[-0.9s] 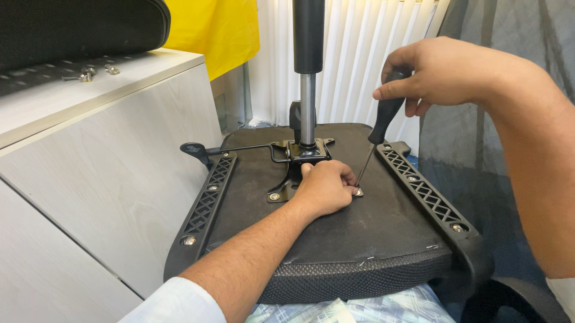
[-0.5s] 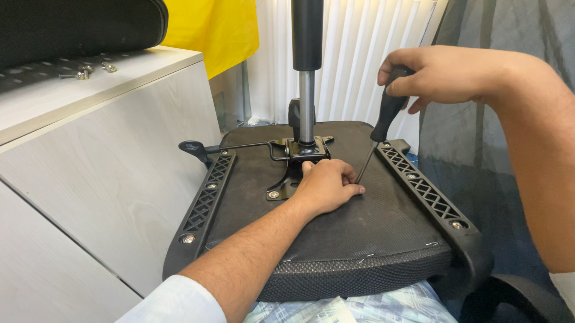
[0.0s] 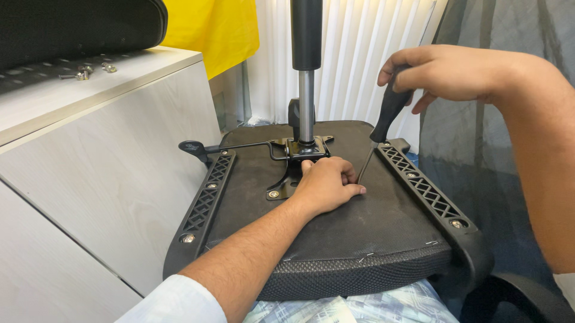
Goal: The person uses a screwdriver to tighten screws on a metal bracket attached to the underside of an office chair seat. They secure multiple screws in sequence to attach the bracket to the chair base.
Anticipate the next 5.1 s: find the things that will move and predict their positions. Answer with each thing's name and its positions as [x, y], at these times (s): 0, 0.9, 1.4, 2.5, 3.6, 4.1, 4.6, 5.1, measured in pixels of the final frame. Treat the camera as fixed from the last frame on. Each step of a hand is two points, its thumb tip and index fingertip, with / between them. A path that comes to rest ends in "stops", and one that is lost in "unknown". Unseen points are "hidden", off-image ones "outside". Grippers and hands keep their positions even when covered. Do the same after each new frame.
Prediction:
right hand: [396, 87]/[384, 76] [382, 82]/[402, 88] [390, 89]/[402, 88] [378, 89]/[393, 87] [382, 93]/[377, 82] [386, 95]/[384, 80] [387, 96]/[410, 94] [383, 87]/[404, 90]

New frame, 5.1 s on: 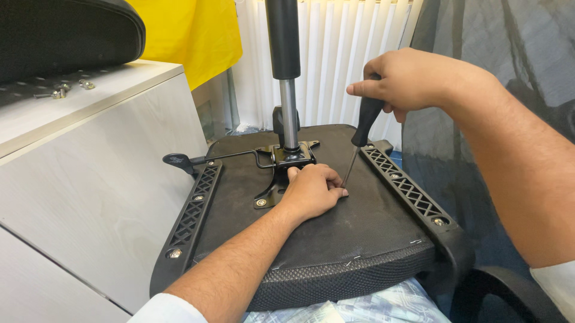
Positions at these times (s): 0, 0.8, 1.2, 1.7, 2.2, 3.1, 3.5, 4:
left hand: [347, 195]/[339, 191] [331, 189]/[338, 189] [334, 191]/[336, 190] [343, 192]/[337, 190] [331, 188]/[337, 188] [334, 190]/[337, 190] [345, 194]/[335, 191] [342, 192]/[337, 190]
right hand: [359, 92]/[380, 94] [365, 100]/[366, 92] [363, 94]/[370, 87] [348, 93]/[361, 91] [355, 92]/[362, 93] [354, 99]/[375, 92] [351, 99]/[361, 95] [365, 97]/[355, 77]

